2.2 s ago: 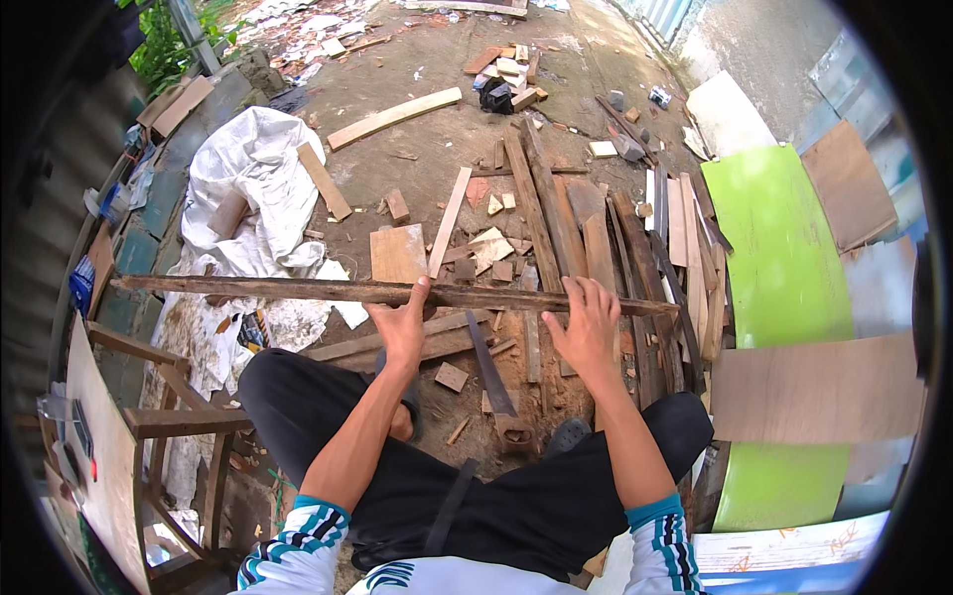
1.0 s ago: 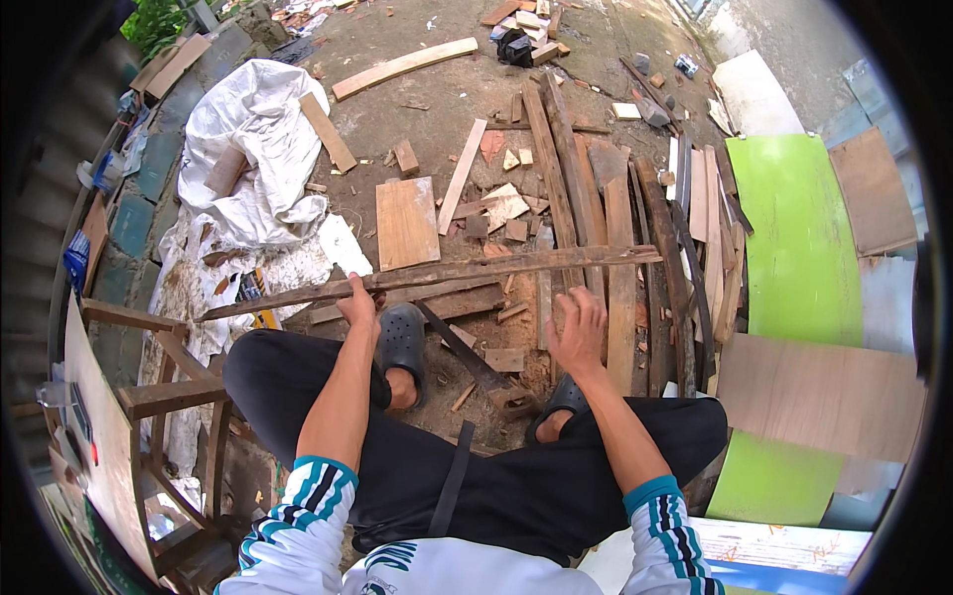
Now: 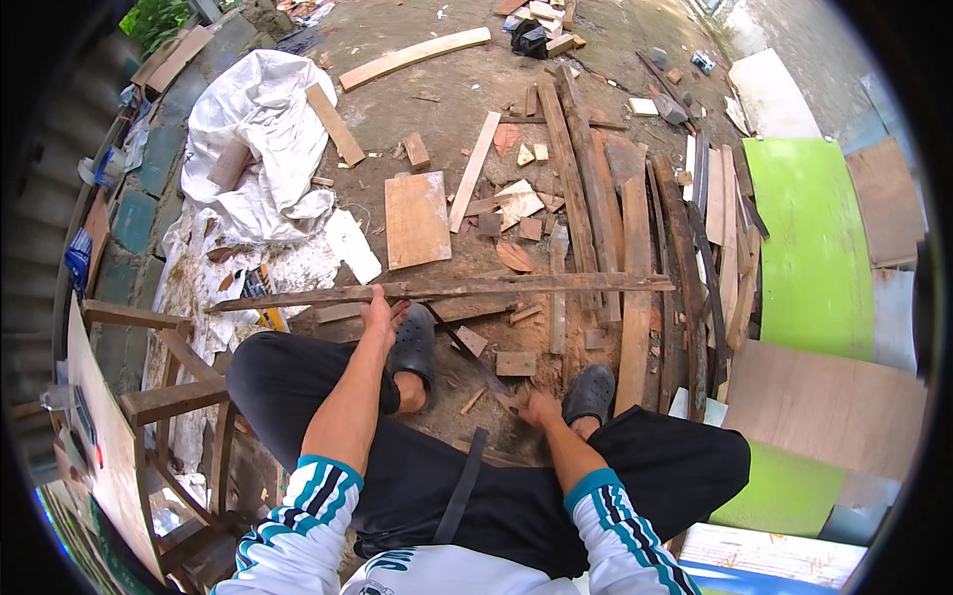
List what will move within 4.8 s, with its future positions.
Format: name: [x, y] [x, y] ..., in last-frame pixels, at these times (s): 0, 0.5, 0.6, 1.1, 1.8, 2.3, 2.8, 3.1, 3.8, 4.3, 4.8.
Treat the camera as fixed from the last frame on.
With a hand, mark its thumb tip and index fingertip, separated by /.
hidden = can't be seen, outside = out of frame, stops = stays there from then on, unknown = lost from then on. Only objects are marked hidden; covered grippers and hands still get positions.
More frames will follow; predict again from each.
long weathered wooden strip: [432, 289] [447, 280] [451, 280] [455, 264] [417, 265] [414, 259] [407, 295] [432, 297] [455, 297] [442, 292] [433, 299]
hand saw with wooden handle: [485, 375] [532, 356] [567, 355] [696, 341] [722, 330] [716, 317] [714, 327] [724, 335] [706, 303] [693, 293] [636, 333]
left hand: [376, 282]/[384, 296] [391, 275]/[407, 288] [399, 274]/[416, 287] [397, 263]/[414, 273] [336, 271]/[353, 279] [325, 272]/[341, 274] [394, 285]/[383, 284] [477, 319]/[472, 292] [528, 310]/[525, 288] [514, 295]/[513, 286] [534, 304]/[520, 301]
right hand: [522, 413]/[532, 402] [574, 381]/[588, 374] [608, 380]/[621, 376] [708, 362]/[701, 370] [710, 348]/[703, 355] [713, 331]/[704, 336] [703, 343]/[695, 353] [690, 351]/[680, 356] [668, 347]/[658, 351] [668, 346]/[659, 348] [638, 393]/[631, 387]

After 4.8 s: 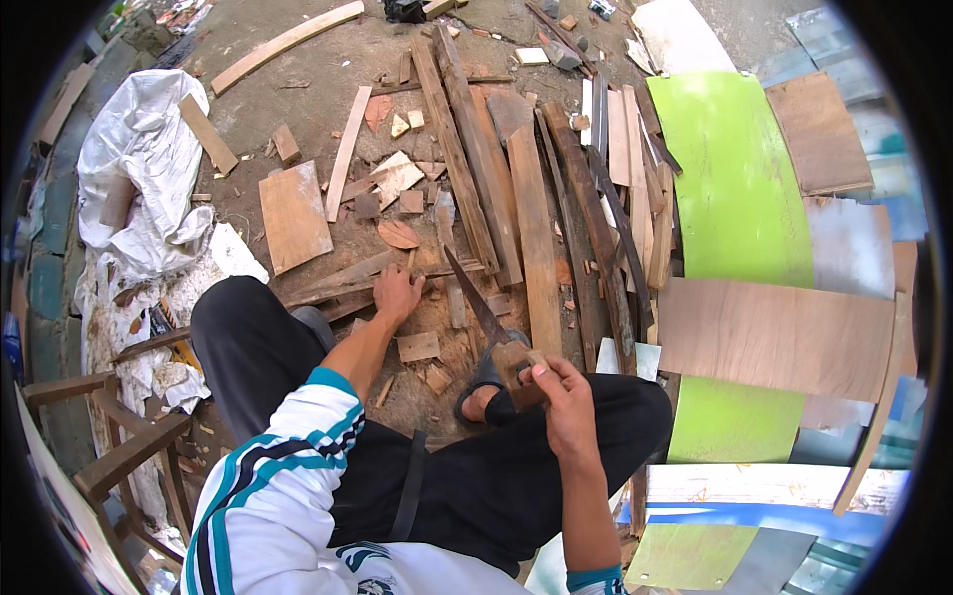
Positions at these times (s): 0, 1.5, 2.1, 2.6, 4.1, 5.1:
hand saw with wooden handle: [490, 324] [400, 347] [419, 346] [457, 368] [451, 356] [444, 352]
left hand: [422, 280]/[408, 279] [390, 318]/[384, 322] [416, 322]/[405, 326] [411, 297]/[395, 295] [361, 277]/[343, 264] [380, 308]/[366, 262]
right hand: [538, 366]/[530, 359] [414, 430]/[426, 392] [431, 417]/[441, 383] [464, 408]/[470, 388] [468, 406]/[468, 387] [453, 392]/[457, 372]

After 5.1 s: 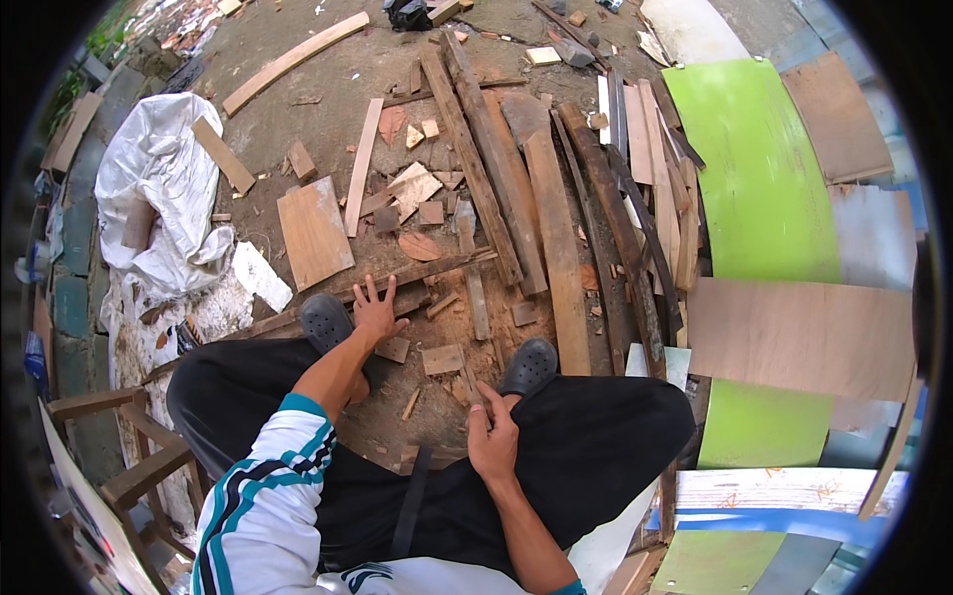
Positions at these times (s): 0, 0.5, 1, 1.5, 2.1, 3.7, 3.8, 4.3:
long weathered wooden strip: [328, 302] [366, 278] [352, 286] [352, 295] [353, 293] [339, 302] [336, 300] hidden
hand saw with wooden handle: [468, 367] [451, 360] [469, 365] [470, 351] [472, 352] [469, 345] [470, 347] [457, 310]
left hand: [406, 321]/[391, 276] [410, 314]/[394, 268] [422, 266]/[410, 263] [435, 264]/[424, 264] [434, 264]/[421, 262] [435, 283]/[413, 264] [436, 291]/[413, 265] unknown
right hand: [476, 409]/[481, 388] [439, 416]/[462, 377] [469, 411]/[485, 386] [474, 396]/[487, 372] [474, 391]/[485, 366] [471, 377]/[479, 353] [475, 385]/[482, 361] [462, 350]/[469, 329]

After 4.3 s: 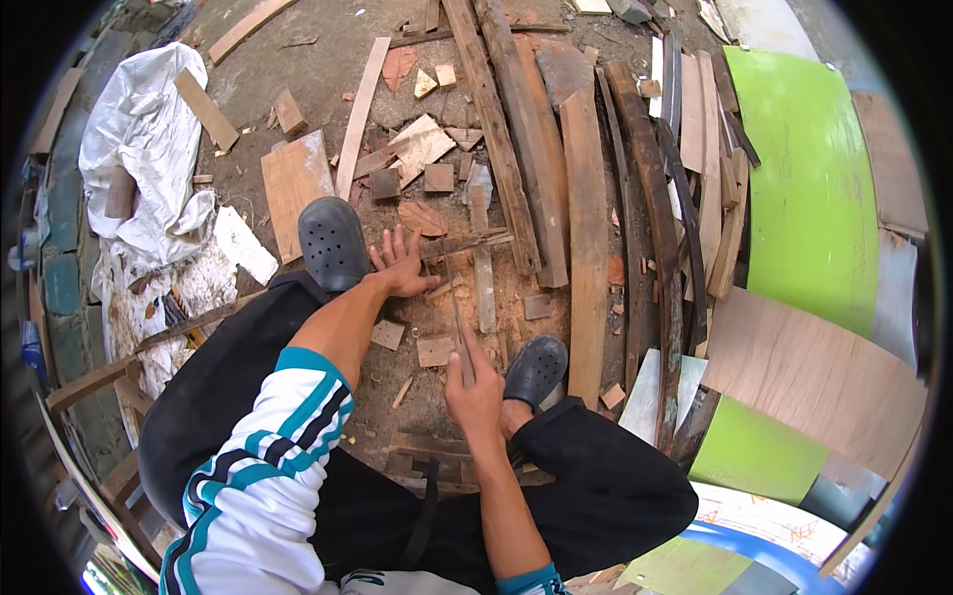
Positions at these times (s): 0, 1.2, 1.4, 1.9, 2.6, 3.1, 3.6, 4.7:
hand saw with wooden handle: [457, 315] [461, 309] [459, 323] [461, 325] [449, 267] [463, 302] [465, 313] [452, 270]
right hand: [458, 366]/[470, 338] [471, 367]/[482, 337] [474, 400]/[484, 371] [479, 402]/[490, 372] [459, 321]/[466, 304] [480, 368]/[489, 354] [475, 372]/[484, 359] [470, 325]/[478, 312]

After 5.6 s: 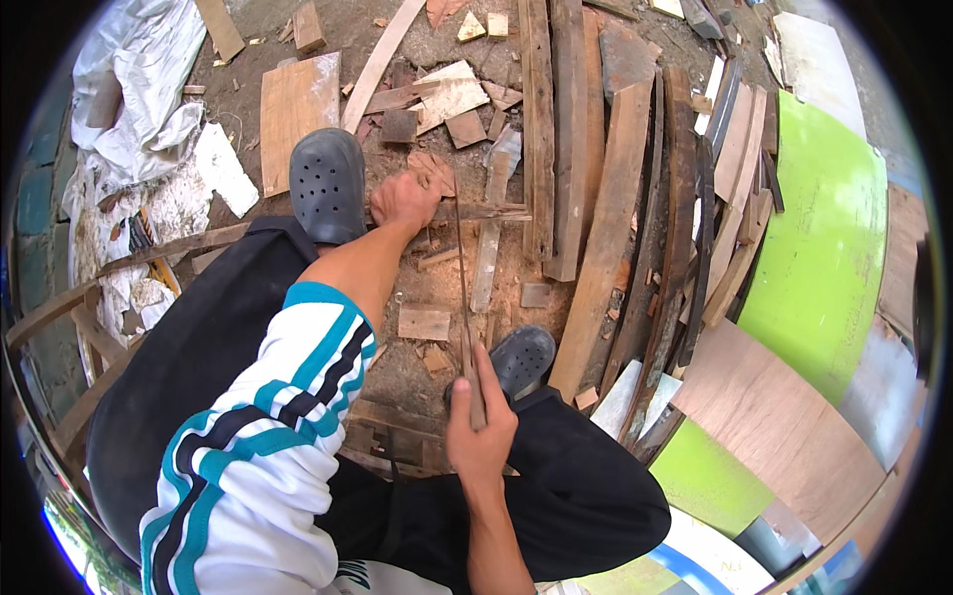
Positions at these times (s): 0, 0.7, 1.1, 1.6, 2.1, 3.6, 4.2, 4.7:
hand saw with wooden handle: [465, 305] [460, 307] [465, 330] [467, 286] [466, 322] [457, 248] [458, 262] [464, 285]
right hand: [463, 385]/[480, 351] [454, 384]/[470, 351] [455, 417]/[471, 380] [454, 368]/[473, 327] [453, 412]/[474, 373] [456, 292]/[468, 276] [459, 341]/[469, 327] [465, 377]/[477, 361]

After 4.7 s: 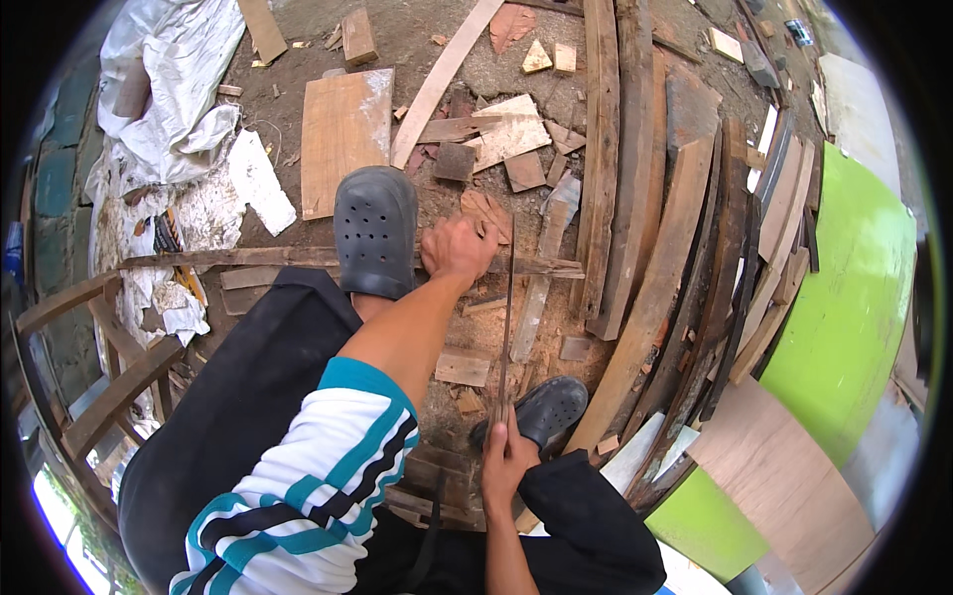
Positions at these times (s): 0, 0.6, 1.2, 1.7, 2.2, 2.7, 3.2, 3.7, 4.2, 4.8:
long weathered wooden strip: [350, 257] [350, 256] [351, 256] [354, 255] [349, 257] [350, 255] [346, 258] [356, 237] [379, 240] [357, 244]
hand saw with wooden handle: [506, 335] [508, 332] [509, 273] [506, 309] [503, 358] [506, 355] [504, 370] [504, 412] [548, 459] [543, 468]
left hand: [490, 225]/[472, 232] [491, 227]/[475, 226] [491, 224]/[472, 223] [488, 223]/[471, 227] [487, 222]/[470, 227] [486, 219]/[467, 225] [480, 217]/[461, 224] [475, 209]/[464, 208] [511, 249]/[517, 223] [490, 248]/[476, 196]
right hand: [499, 428]/[511, 410] [506, 415]/[509, 401] [506, 352]/[510, 346] [502, 377]/[507, 367] [502, 430]/[507, 414] [501, 428]/[509, 412] [509, 432]/[511, 415] [502, 484]/[505, 461] [512, 505]/[531, 477] [506, 503]/[545, 477]

